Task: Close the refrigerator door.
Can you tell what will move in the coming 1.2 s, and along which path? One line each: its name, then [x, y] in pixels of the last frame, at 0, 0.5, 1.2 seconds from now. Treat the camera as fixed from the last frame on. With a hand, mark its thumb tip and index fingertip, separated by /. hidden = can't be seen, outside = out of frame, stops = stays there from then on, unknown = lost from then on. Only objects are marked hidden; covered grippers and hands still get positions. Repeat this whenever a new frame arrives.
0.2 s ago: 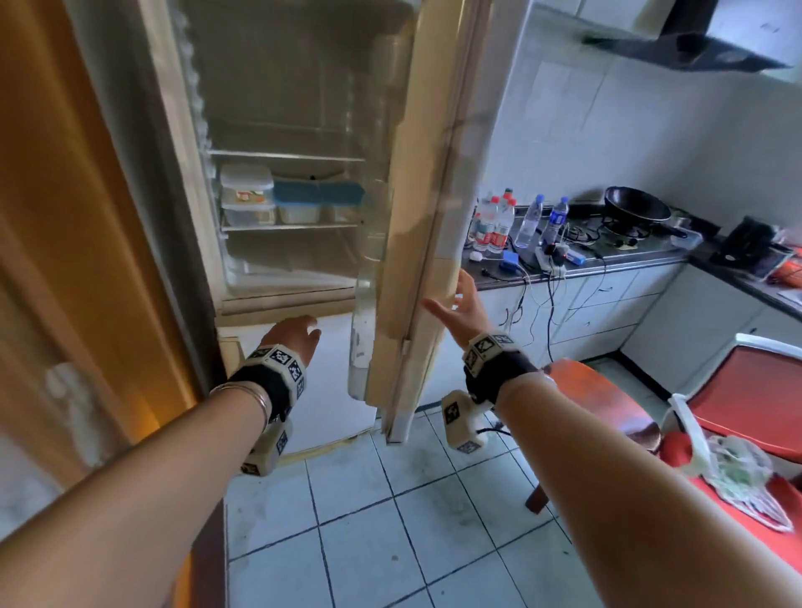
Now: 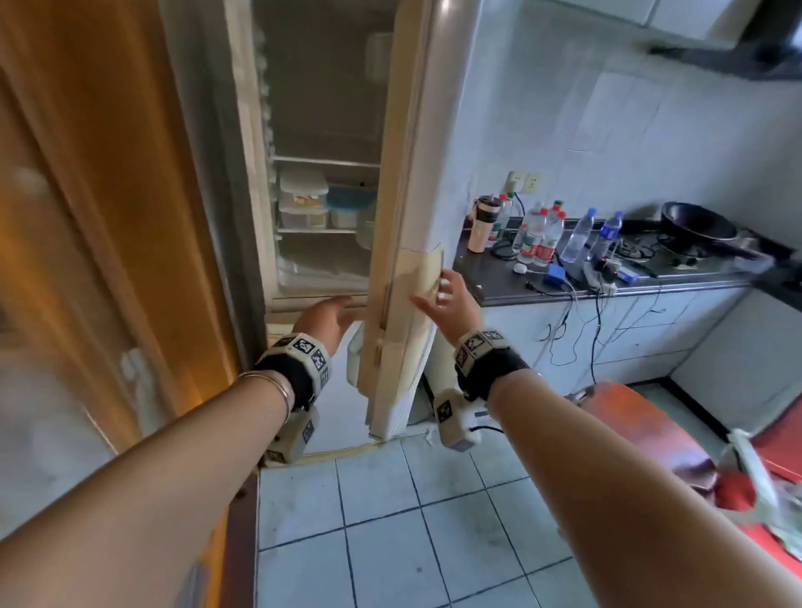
white upper refrigerator door: [422, 188] [374, 144] [379, 130]
left hand: [351, 314]/[349, 300] [312, 214]/[275, 202] [277, 171]/[246, 159]
right hand: [410, 297]/[440, 275] [325, 243]/[327, 211] [319, 178]/[308, 150]

